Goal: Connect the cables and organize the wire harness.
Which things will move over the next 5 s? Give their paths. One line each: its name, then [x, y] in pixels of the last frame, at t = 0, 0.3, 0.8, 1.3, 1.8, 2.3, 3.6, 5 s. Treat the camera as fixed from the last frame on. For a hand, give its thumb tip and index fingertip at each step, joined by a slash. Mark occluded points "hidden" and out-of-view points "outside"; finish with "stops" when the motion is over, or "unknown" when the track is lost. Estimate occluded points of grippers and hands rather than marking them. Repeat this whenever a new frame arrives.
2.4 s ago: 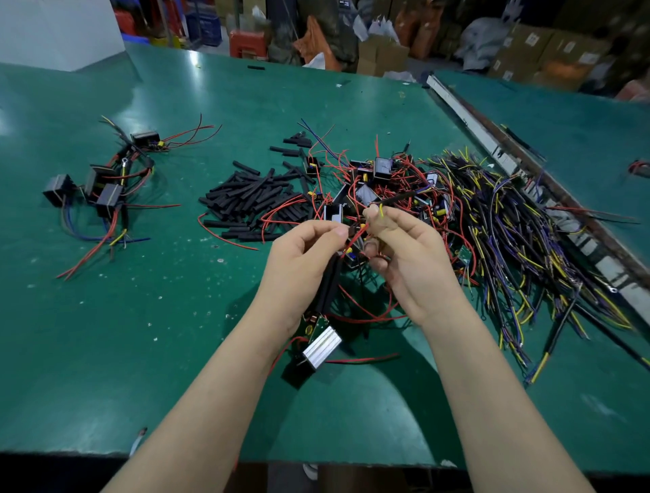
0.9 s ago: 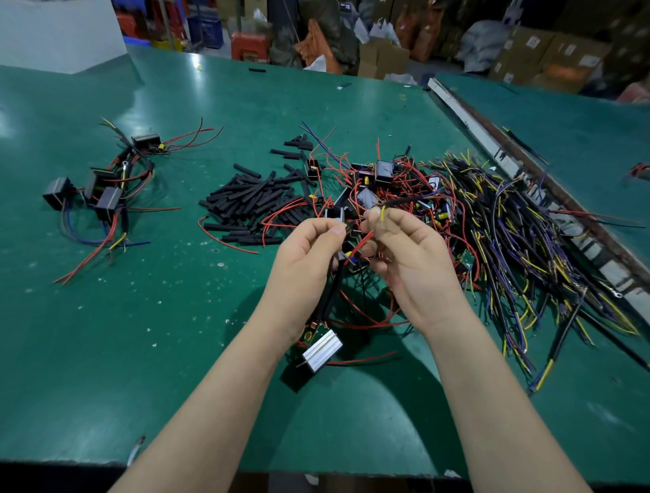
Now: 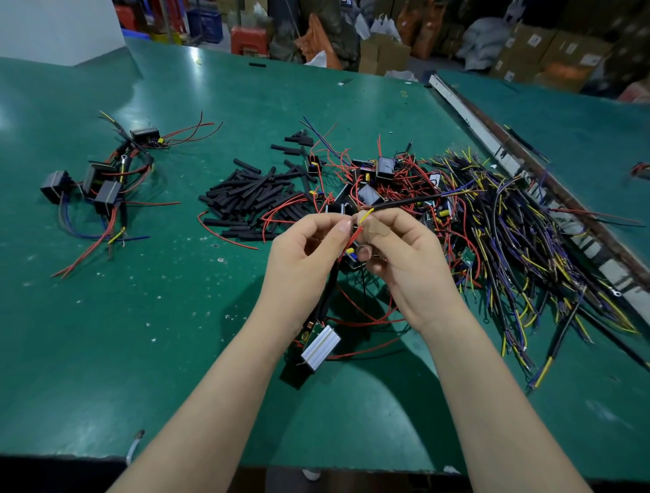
black sleeved cable with yellow and purple wires: [404, 202] [409, 201] [395, 214] [409, 228] [418, 218] [416, 195] [395, 191] [363, 196]
green circuit board with red wires: [312, 331] [311, 334] [312, 349] [312, 339] [309, 347] [315, 354] [316, 346] [310, 359]
small ribbed metal casing: [320, 348] [321, 348] [326, 365] [322, 366] [321, 366] [326, 368] [325, 365] [315, 378]
left hand: [346, 223]/[354, 220] [339, 221]/[346, 230] [364, 243]/[376, 250] [335, 218]/[351, 236] [340, 235]/[361, 253] [366, 245]/[379, 265] [344, 232]/[353, 243] [376, 267]/[382, 275]
right hand: [359, 221]/[356, 222] [348, 226]/[351, 225] [358, 240]/[360, 226] [351, 227]/[356, 231] [357, 219]/[359, 234] [376, 211]/[371, 226] [355, 217]/[382, 240] [364, 214]/[367, 237]

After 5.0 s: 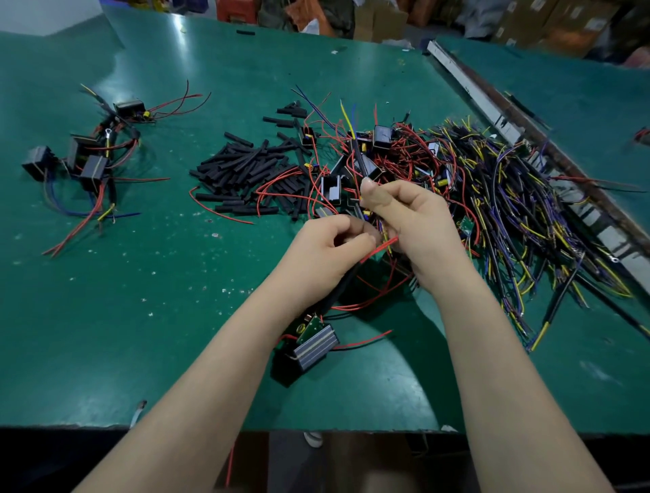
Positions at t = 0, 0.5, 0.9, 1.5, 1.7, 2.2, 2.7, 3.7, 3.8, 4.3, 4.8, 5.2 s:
black sleeved cable with yellow and purple wires: [361, 163] [438, 169] [414, 197] [428, 180] [425, 174] [425, 177] [417, 187] [411, 186] [411, 185] [425, 181] [429, 180] [424, 174]
green circuit board with red wires: [310, 328] [321, 322] [324, 313] [319, 311] [321, 311] [312, 305] [313, 308] [317, 311] [319, 312] [313, 305] [307, 298] [306, 305]
small ribbed metal casing: [316, 348] [331, 363] [330, 350] stops
left hand: [375, 237]/[381, 243] [365, 211]/[380, 214] [345, 196]/[359, 217] [345, 200]/[351, 206] [357, 203]/[356, 192] [338, 194]/[343, 193] [340, 200]/[344, 199] [346, 204]/[343, 204] [345, 202]/[344, 204] [342, 202]/[348, 208] [344, 204]/[343, 215] [339, 201]/[350, 203]
right hand: [361, 182]/[365, 205] [390, 167]/[400, 174] [369, 181]/[381, 191] [371, 180]/[394, 186] [372, 178]/[388, 185] [372, 186]/[385, 180] [357, 195]/[366, 190] [356, 200]/[367, 190] [356, 199]/[367, 190] [365, 188]/[381, 182] [379, 178]/[391, 175] [367, 189]/[376, 179]

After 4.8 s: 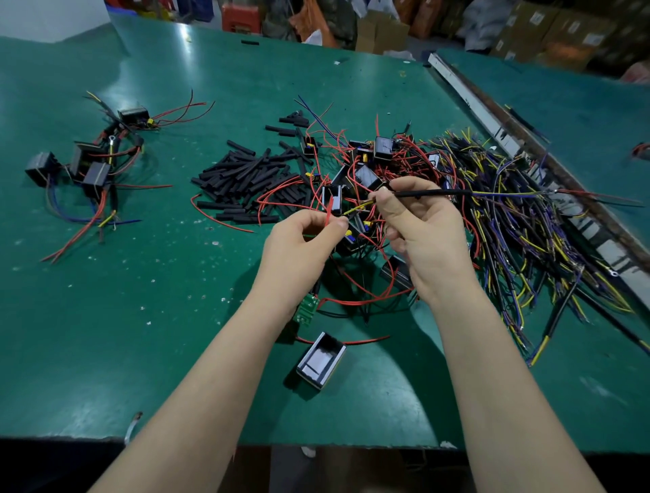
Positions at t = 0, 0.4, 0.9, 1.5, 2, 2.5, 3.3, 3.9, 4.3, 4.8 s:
black sleeved cable with yellow and purple wires: [429, 193] [424, 187] [419, 176] [409, 177] [410, 173] [415, 178] [431, 187] [430, 207] [426, 207] [424, 207]
green circuit board with red wires: [306, 309] [305, 316] [309, 318] [305, 321] [305, 322] [308, 323] [315, 325] stops
left hand: [344, 215]/[342, 226] [339, 212]/[350, 214] [351, 219]/[361, 213] [345, 215]/[351, 218] [346, 225]/[353, 232] [339, 212]/[354, 228] [358, 221]/[377, 212] [359, 227]/[357, 214] [351, 224]/[353, 219] [351, 222]/[355, 220]
right hand: [379, 190]/[391, 188] [367, 200]/[377, 191] [369, 197]/[373, 193] [361, 197]/[372, 191] [365, 198]/[370, 188] [353, 209]/[370, 191] [368, 198]/[389, 193] [364, 202]/[380, 198] [358, 203]/[369, 200] [356, 208]/[367, 198]

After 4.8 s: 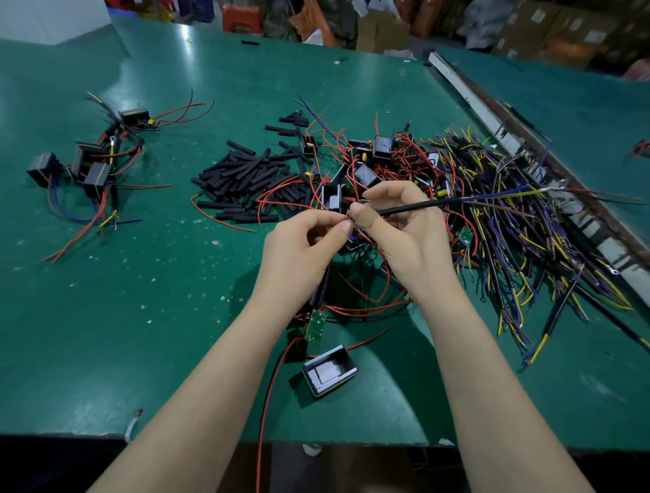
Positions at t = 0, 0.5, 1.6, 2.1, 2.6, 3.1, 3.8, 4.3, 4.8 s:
black sleeved cable with yellow and purple wires: [421, 205] [425, 203] [417, 194] [408, 191] [380, 199] [411, 174] [416, 167] [389, 176] [373, 184]
green circuit board with red wires: [315, 325] [307, 330] [289, 333] [298, 322] [296, 327] [298, 332] [288, 330] [302, 319] [295, 330]
left hand: [349, 221]/[353, 219] [349, 221]/[354, 227] [346, 235]/[342, 240] [338, 215]/[345, 219] [333, 228]/[339, 238] [349, 231]/[356, 236] [354, 228]/[362, 233] [331, 209]/[339, 214] [343, 238]/[345, 240]
right hand: [354, 207]/[365, 197] [355, 201]/[368, 187] [349, 215]/[373, 198] [351, 208]/[365, 203] [340, 218]/[352, 211] [363, 196]/[371, 192] [361, 197]/[363, 187] [350, 204]/[356, 202] [353, 210]/[350, 204]

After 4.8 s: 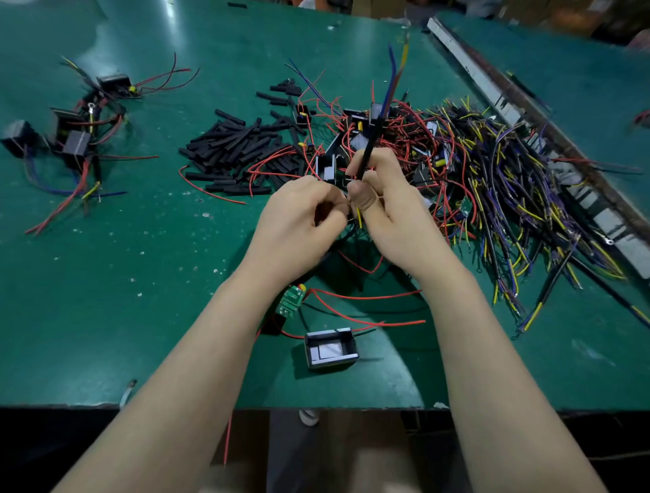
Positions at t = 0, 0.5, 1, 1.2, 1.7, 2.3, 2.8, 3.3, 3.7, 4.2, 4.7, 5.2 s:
black sleeved cable with yellow and purple wires: [370, 148] [398, 118] [395, 119] [394, 118] [397, 112] [387, 123] [351, 138] [334, 159] [379, 122] [396, 118] [416, 135] [423, 133]
green circuit board with red wires: [290, 301] [300, 304] [292, 294] [296, 302] [300, 308] [298, 285] [289, 285] [279, 284] [281, 291] [284, 287] [294, 282] [298, 276]
left hand: [339, 208]/[341, 210] [350, 199]/[359, 204] [347, 197]/[352, 199] [346, 197]/[351, 202] [352, 198]/[357, 206] [325, 173]/[334, 174] [325, 190]/[330, 191] [338, 200]/[333, 200] [342, 204]/[349, 207] [347, 186]/[361, 200] [331, 176]/[338, 176] [322, 161]/[340, 176]
right hand: [349, 177]/[346, 170] [362, 159]/[359, 149] [364, 162]/[360, 153] [363, 161]/[357, 153] [363, 156]/[352, 141] [351, 160]/[350, 157] [339, 172]/[333, 167] [351, 194]/[327, 159] [351, 161]/[342, 148] [356, 153]/[350, 150] [364, 149]/[366, 150] [374, 143]/[376, 144]

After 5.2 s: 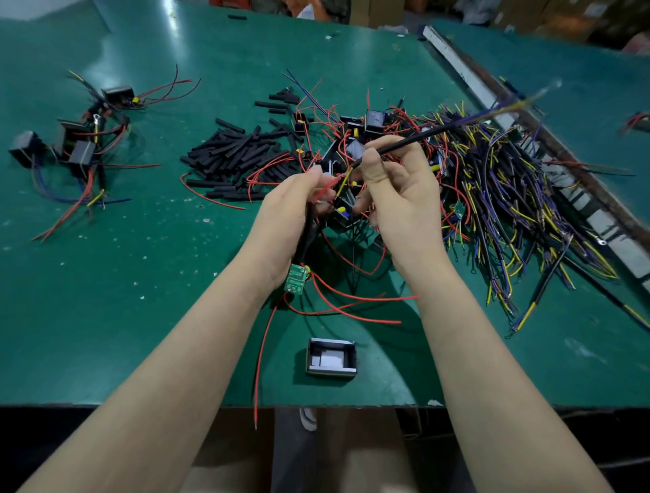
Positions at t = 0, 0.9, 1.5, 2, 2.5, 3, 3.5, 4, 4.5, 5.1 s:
black sleeved cable with yellow and purple wires: [414, 139] [449, 151] [422, 151] [410, 148] [412, 149] [408, 151] [416, 155] [417, 155] [414, 156] [412, 159]
green circuit board with red wires: [297, 278] [327, 263] [308, 261] [295, 274] [289, 268] [288, 272] [285, 278] [284, 276] [282, 273] [281, 271]
left hand: [319, 168]/[336, 182] [346, 200]/[356, 203] [338, 188]/[347, 187] [342, 199]/[345, 182] [333, 192]/[334, 183] [343, 195]/[337, 185] [342, 195]/[336, 188] [338, 182]/[336, 170] [335, 188]/[327, 178] [328, 184]/[328, 177]
right hand: [368, 149]/[369, 150] [408, 148]/[412, 143] [368, 168]/[382, 151] [349, 183]/[368, 152] [348, 169]/[350, 151] [346, 178]/[354, 153] [363, 159]/[358, 153] [362, 160]/[360, 154] [358, 166]/[357, 158] [355, 164]/[350, 164]

